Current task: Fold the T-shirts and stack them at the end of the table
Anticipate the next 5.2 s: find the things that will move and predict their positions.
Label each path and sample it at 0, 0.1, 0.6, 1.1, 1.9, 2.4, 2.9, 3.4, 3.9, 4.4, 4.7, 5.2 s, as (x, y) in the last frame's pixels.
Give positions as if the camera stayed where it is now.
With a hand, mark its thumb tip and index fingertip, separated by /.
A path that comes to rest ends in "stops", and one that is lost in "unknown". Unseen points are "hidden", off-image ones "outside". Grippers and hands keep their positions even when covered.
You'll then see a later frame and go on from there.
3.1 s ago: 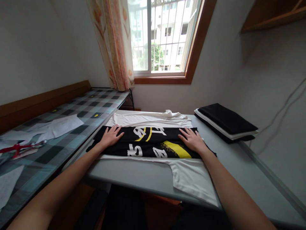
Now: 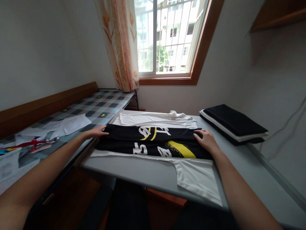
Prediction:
black T-shirt with white and yellow print: (154, 141) (154, 141) (163, 142) (164, 142) (166, 142) (166, 142) (165, 142) (167, 141) (166, 142) (164, 141) (159, 141) (157, 142)
left hand: (111, 135)/(110, 131) (112, 133)/(110, 130) (147, 132)/(146, 120) (151, 136)/(153, 125) (166, 144)/(167, 134) (167, 144)/(167, 134) unknown
right hand: (194, 134)/(194, 132) (194, 134)/(194, 132) (193, 134)/(192, 132) (192, 134)/(192, 132) (202, 130)/(202, 127) (198, 132)/(201, 131) (197, 131)/(201, 131) unknown

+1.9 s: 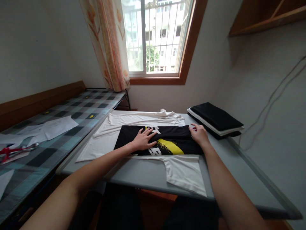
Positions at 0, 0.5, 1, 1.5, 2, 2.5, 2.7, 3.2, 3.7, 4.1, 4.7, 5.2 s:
black T-shirt with white and yellow print: (157, 140) (156, 140) (156, 140) (157, 140) (157, 140) (155, 139) (149, 140) (147, 141) stops

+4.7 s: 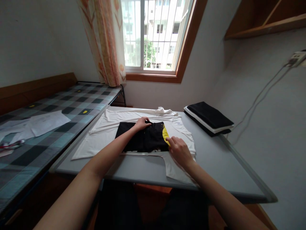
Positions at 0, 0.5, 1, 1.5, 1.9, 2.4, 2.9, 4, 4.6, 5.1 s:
left hand: (151, 124)/(149, 123) (151, 125)/(148, 124) (137, 127)/(136, 126) (115, 151)/(124, 146) (116, 149)/(124, 146) (113, 149)/(117, 150) (134, 144)/(138, 135) (151, 125)/(151, 122) (156, 139)/(157, 120) (152, 137)/(151, 122)
right hand: (170, 144)/(166, 142) (170, 148)/(168, 150) (158, 147)/(158, 147) (142, 131)/(142, 130) (140, 124)/(141, 124) (138, 124)/(137, 125) (151, 119)/(151, 120) (160, 128)/(160, 122) (161, 128)/(160, 123) (158, 129)/(157, 124)

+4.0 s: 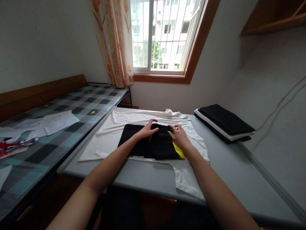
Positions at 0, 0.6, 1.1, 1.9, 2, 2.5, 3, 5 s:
black T-shirt with white and yellow print: (151, 141) (150, 142) (150, 142) (150, 141) (150, 140) (148, 140) (148, 139) (158, 137)
left hand: (159, 129)/(159, 125) (164, 145)/(165, 124) (160, 141)/(159, 126) (162, 158)/(169, 155) (162, 158)/(168, 155) (157, 157)/(164, 156) (161, 155)/(164, 152) (137, 129)/(135, 124)
right hand: (169, 131)/(169, 125) (169, 132)/(168, 126) (166, 133)/(165, 127) (158, 126)/(158, 126) (157, 127)/(158, 128) (154, 126)/(155, 126) (153, 125)/(153, 125) (177, 131)/(179, 132)

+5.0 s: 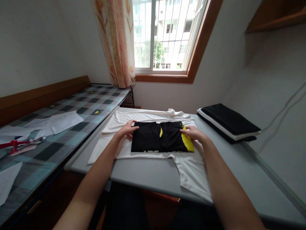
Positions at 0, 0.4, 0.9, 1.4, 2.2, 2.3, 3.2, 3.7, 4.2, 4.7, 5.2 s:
black T-shirt with white and yellow print: (161, 137) (161, 136) (154, 133) (146, 135) (147, 136) (147, 136) (146, 137) (146, 136) (145, 136) (145, 136) (150, 134)
left hand: (140, 128)/(138, 124) (141, 133)/(141, 128) (139, 120)/(139, 125) (139, 126)/(136, 130) (142, 136)/(137, 124) (142, 136)/(137, 125) (147, 130)/(143, 123) (136, 126)/(138, 122) (138, 126)/(135, 124) (140, 127)/(137, 120) (143, 130)/(151, 115)
right hand: (180, 130)/(182, 132) (179, 132)/(180, 130) (160, 117)/(161, 111) (154, 128)/(155, 124) (152, 131)/(154, 124) (152, 131)/(154, 124) (147, 136)/(148, 127) (145, 135)/(145, 128) (144, 137)/(146, 128) (144, 137)/(146, 127) (155, 126)/(159, 111)

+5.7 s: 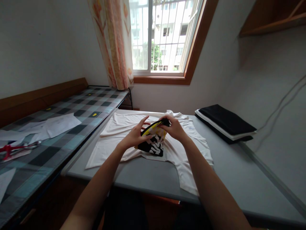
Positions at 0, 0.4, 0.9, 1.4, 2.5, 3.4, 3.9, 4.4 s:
black T-shirt with white and yellow print: (153, 137) (163, 128) (162, 129) (163, 129) (161, 134) stops
left hand: (150, 137)/(150, 118) (148, 122)/(148, 119) (150, 135)/(155, 135) (149, 133)/(153, 132) (159, 129)/(157, 123) (151, 127)/(147, 121) (151, 127)/(148, 123) (157, 131)/(159, 127)
right hand: (158, 124)/(159, 121) (171, 117)/(175, 113) (179, 136)/(176, 135) (179, 137)/(179, 136) (162, 129)/(164, 123) (167, 130)/(169, 124) stops

